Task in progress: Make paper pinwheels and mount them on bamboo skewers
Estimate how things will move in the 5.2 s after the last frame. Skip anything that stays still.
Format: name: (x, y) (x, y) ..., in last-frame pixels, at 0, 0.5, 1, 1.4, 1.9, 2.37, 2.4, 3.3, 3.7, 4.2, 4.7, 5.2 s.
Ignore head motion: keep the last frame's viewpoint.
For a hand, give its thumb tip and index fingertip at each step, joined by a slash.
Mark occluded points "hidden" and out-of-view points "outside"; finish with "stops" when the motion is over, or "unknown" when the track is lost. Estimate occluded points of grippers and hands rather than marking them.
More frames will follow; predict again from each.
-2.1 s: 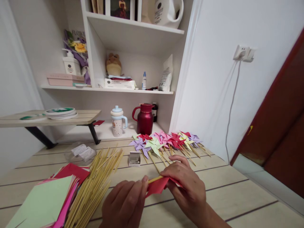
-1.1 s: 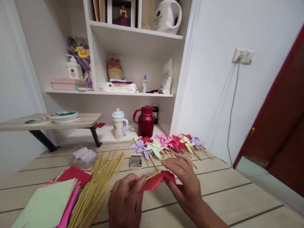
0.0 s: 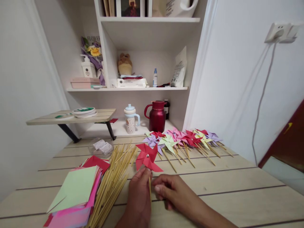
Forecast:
red paper pinwheel on a bamboo skewer: (148, 158) (149, 160) (150, 159) (154, 157) (155, 156) (147, 153) (147, 154) (140, 150) (145, 145) (160, 133) (185, 132) (189, 137)
left hand: (153, 169)/(152, 172) (154, 169)/(152, 173) (158, 168)/(155, 171) (163, 170)/(166, 178) (165, 170)/(171, 174) (157, 168)/(160, 169) (157, 168)/(159, 168) (151, 164)/(154, 165) (153, 163)/(158, 167) (149, 162)/(153, 163) (149, 160)/(153, 164) (150, 161)/(154, 166)
right hand: (154, 187)/(155, 192) (153, 197)/(152, 195) (154, 193)/(156, 193) (158, 193)/(160, 192) (160, 189)/(163, 191) (157, 181)/(162, 193) (157, 181)/(162, 193) (156, 190)/(161, 191) (158, 183)/(163, 183) (167, 168)/(170, 171) (196, 158)/(198, 162) (204, 165)/(204, 169)

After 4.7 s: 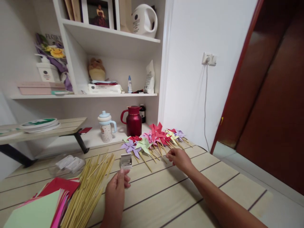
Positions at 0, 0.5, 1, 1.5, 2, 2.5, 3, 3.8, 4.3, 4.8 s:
red paper pinwheel on a bamboo skewer: (157, 134) (161, 138) (162, 139) (179, 130) (179, 135) (180, 136) (183, 138) (183, 135) (183, 137) (180, 140)
left hand: (124, 168)/(129, 171) (125, 168)/(130, 173) (129, 170)/(131, 174) (132, 170)/(133, 175) (132, 170)/(134, 176) (133, 170)/(134, 176) (133, 170)/(134, 176) (135, 170)/(135, 176) stops
right hand: (167, 156)/(168, 160) (173, 161)/(174, 164) (175, 160)/(176, 164) (190, 148)/(190, 151) (195, 151)/(195, 154) (195, 152)/(199, 154) (196, 152)/(197, 153) (197, 151)/(197, 153) (198, 152)/(199, 155) (197, 152)/(199, 156)

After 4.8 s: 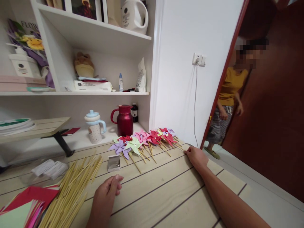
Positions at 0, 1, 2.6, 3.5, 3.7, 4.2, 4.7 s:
red paper pinwheel on a bamboo skewer: (170, 139) (169, 139) (171, 142) (169, 148) stops
left hand: (122, 175)/(123, 180) (122, 176)/(124, 181) (122, 179)/(127, 185) (69, 223)/(84, 212) outside/(11, 217) outside/(30, 225) outside/(18, 224)
right hand: (186, 151)/(188, 154) (185, 150)/(187, 151) (173, 148)/(172, 147) (94, 212)/(88, 218) (95, 209)/(91, 218) (95, 211)/(93, 221) (94, 211)/(93, 222)

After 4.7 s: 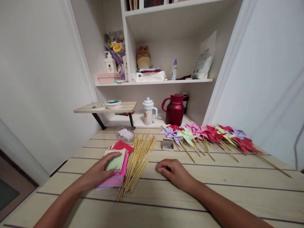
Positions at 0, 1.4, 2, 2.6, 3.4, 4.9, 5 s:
light green paper square with diagonal cuts: (115, 160) (118, 166) (118, 165) (118, 167) (115, 166) (181, 167) (189, 165)
left hand: (118, 169)/(122, 154) (116, 182)/(121, 172) (118, 170)/(122, 159) (119, 169)/(121, 159) (117, 171)/(119, 157) (181, 181)/(188, 178) (192, 185)/(197, 182)
right hand: (159, 169)/(158, 175) (159, 170)/(158, 175) (158, 167)/(154, 168) (136, 171)/(126, 165) (129, 177)/(120, 169) (185, 144)/(171, 154) (190, 141)/(178, 150)

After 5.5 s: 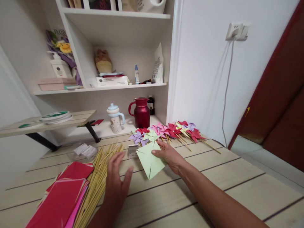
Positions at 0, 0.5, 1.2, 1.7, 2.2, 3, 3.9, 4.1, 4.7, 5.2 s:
light green paper square with diagonal cuts: (151, 159) (148, 177) (140, 167) (137, 159) (133, 167) (131, 166) (135, 164) (135, 164) (133, 162) (140, 168)
left hand: (130, 167)/(124, 154) (126, 161)/(140, 166) (134, 166)/(137, 167) (127, 161)/(134, 153) (129, 164)/(133, 160) (128, 163)/(132, 161) (133, 166)/(137, 165) (134, 167)/(138, 164) (134, 168)/(133, 167) (140, 173)/(139, 173)
right hand: (151, 153)/(150, 145) (145, 169)/(142, 161) (144, 168)/(142, 149) (143, 161)/(146, 146) (144, 163)/(145, 144) (139, 178)/(132, 177) (140, 171)/(142, 175) (141, 172)/(142, 177) (140, 166)/(142, 160) (140, 165)/(143, 172)

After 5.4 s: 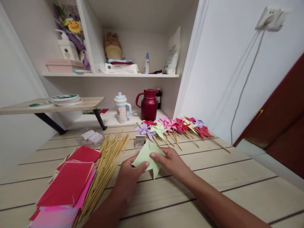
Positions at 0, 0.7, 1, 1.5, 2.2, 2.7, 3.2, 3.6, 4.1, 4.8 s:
light green paper square with diagonal cuts: (150, 158) (152, 152) (148, 154) (149, 155) (150, 154) (148, 153) (149, 155) (149, 156) (150, 158) (151, 154)
left hand: (150, 162)/(148, 159) (151, 157)/(148, 151) (149, 156)/(148, 161) (148, 156)/(148, 157) (149, 159)/(152, 164) (150, 160)/(149, 166) (150, 160)/(149, 165) (147, 159)/(147, 167) (148, 161)/(148, 165) (150, 156)/(147, 149)
right hand: (151, 154)/(153, 162) (153, 150)/(151, 149) (152, 150)/(149, 153) (152, 150)/(152, 154) (154, 149)/(153, 152) (152, 153)/(149, 156) (152, 155)/(152, 157) (152, 153)/(150, 159) (151, 156)/(150, 156) (153, 152)/(150, 149)

